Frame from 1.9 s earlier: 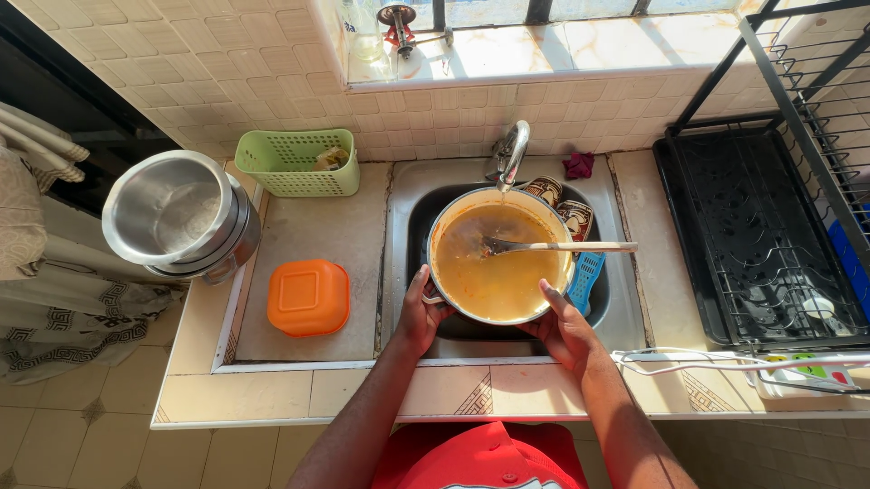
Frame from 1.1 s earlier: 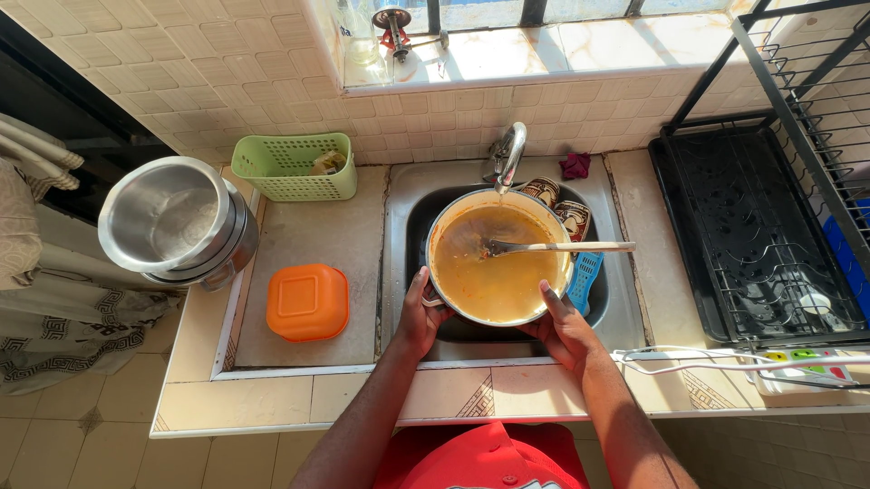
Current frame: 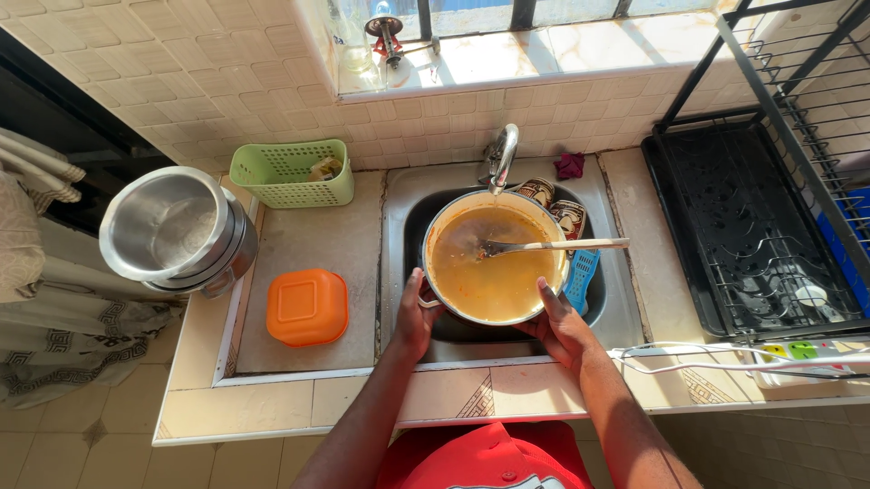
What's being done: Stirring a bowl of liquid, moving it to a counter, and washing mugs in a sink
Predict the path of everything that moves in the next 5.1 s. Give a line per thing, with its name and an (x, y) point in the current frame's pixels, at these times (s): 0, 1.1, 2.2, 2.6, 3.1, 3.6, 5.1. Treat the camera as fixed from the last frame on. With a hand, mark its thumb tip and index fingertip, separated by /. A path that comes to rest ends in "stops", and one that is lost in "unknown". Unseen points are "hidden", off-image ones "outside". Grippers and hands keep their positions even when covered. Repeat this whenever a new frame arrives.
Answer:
wooden spoon: (555, 246) (559, 244) (543, 241) (549, 256) (532, 255) (529, 256) (493, 304)
left hand: (417, 270)/(432, 267) (439, 259)/(392, 223) (426, 275)/(454, 278) (426, 275)/(453, 277) (424, 275)/(455, 278) (425, 274)/(453, 275) (430, 277)/(450, 270)
right hand: (539, 278)/(533, 272) (544, 273)/(541, 271) (572, 231)/(566, 229) (596, 259)/(588, 257) (586, 267)/(581, 260) (583, 265)/(579, 261) (530, 346)/(523, 341)

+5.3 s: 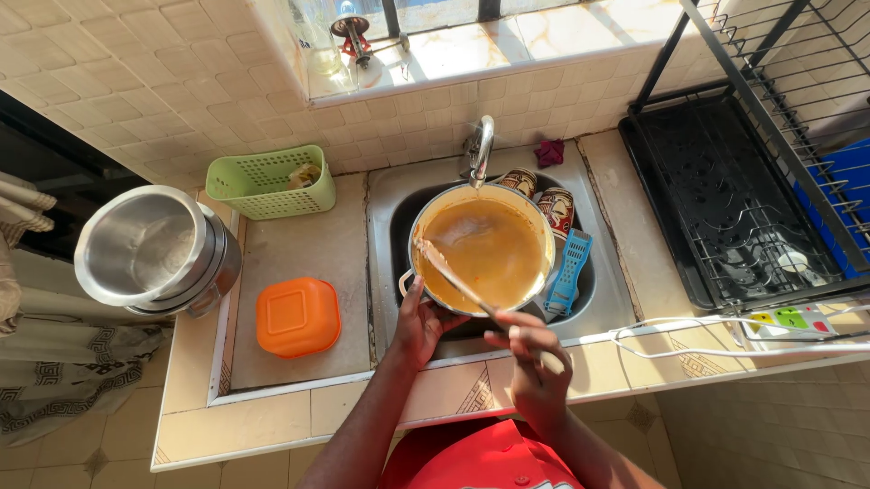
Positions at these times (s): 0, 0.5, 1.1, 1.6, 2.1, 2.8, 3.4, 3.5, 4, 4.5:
wooden spoon: (483, 303) (473, 290) (474, 289) (478, 283) (529, 307) (507, 290) (540, 261) (546, 262) (540, 277) (516, 283)
right hand: (520, 341)/(513, 340) (504, 334)/(499, 334) (499, 329)/(494, 330) (506, 320)/(501, 319) (587, 318)/(592, 315) (543, 295)/(549, 292) (572, 283)/(576, 281) (580, 283)/(587, 282) (567, 297)/(566, 272) (550, 299)/(538, 291)

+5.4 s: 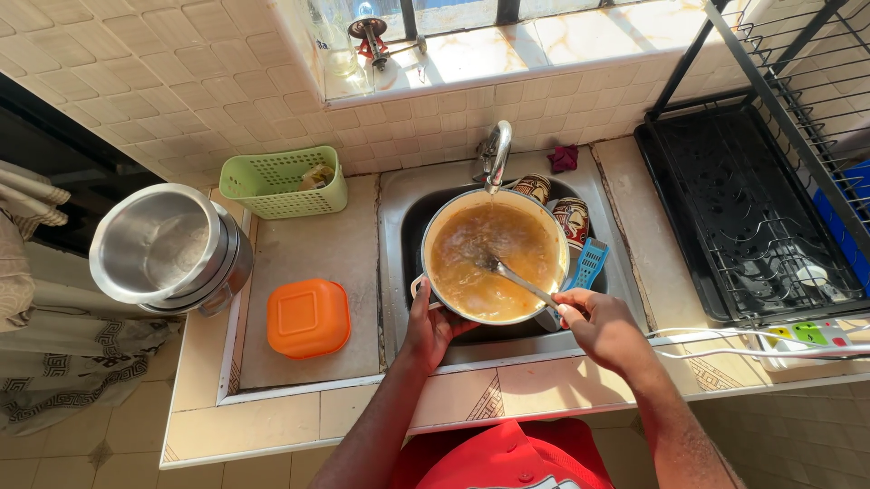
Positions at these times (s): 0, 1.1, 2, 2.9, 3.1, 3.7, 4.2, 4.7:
white cooking pot: (495, 257) (496, 257) (503, 269) (546, 280) (550, 283) (540, 299) (515, 332) (454, 407)
wooden spoon: (527, 287) (556, 271) (567, 277) (617, 294) (623, 300) (619, 315) (602, 345) (540, 406)
left hand: (421, 277)/(453, 281) (426, 279)/(453, 275) (410, 190)/(419, 195) (491, 163)/(489, 170) (491, 167)/(485, 171) (449, 231)/(451, 233) (416, 388)/(430, 348) outside/(383, 443)
right hand: (566, 309)/(554, 303) (524, 297)/(521, 282) (542, 316)/(534, 293) (591, 331)/(582, 312) (594, 336)/(581, 316) (588, 353)/(569, 330) (574, 395)/(533, 366) (525, 456)/(498, 416)

